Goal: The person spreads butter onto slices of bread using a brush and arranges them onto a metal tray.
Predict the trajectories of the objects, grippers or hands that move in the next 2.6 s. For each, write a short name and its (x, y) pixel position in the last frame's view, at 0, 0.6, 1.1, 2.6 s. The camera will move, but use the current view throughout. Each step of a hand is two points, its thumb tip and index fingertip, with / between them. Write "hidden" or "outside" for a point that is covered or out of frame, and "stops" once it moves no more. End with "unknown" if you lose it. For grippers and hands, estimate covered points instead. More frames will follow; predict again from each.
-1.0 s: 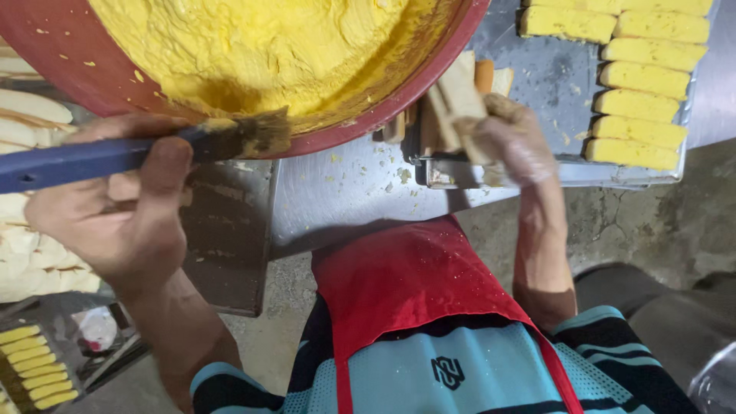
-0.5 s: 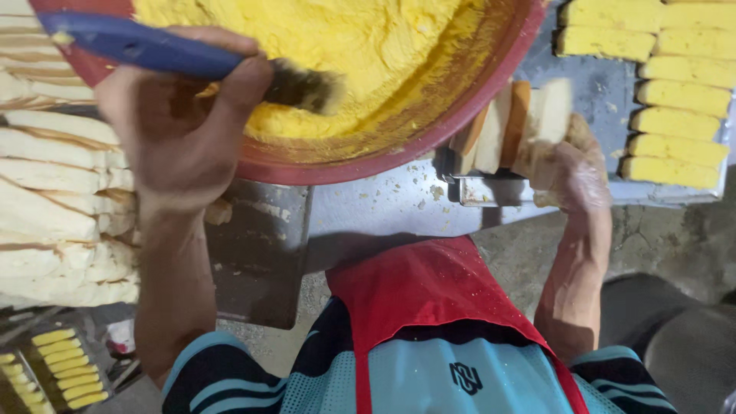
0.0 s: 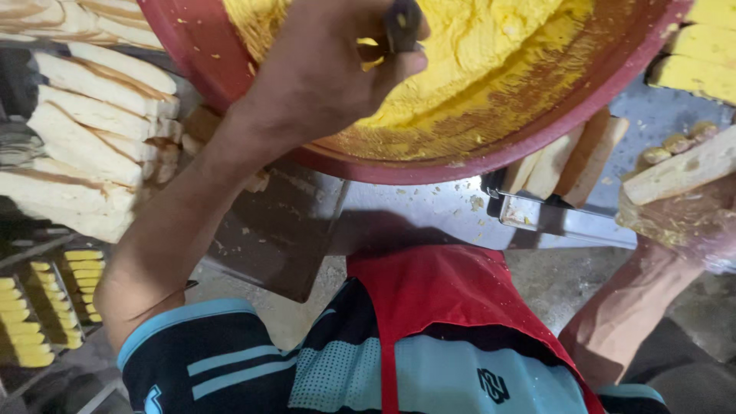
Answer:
blue-handled brush: (403, 28) (403, 83) (404, 68) outside
long bread slice: (684, 169) (669, 173) (667, 167) (554, 64)
left hand: (413, 56)/(407, 40) (421, 112)/(416, 100) (416, 89)/(413, 81) outside
right hand: outside/(714, 139) (705, 172)/(706, 143) (684, 173)/(693, 144) (608, 30)/(571, 7)

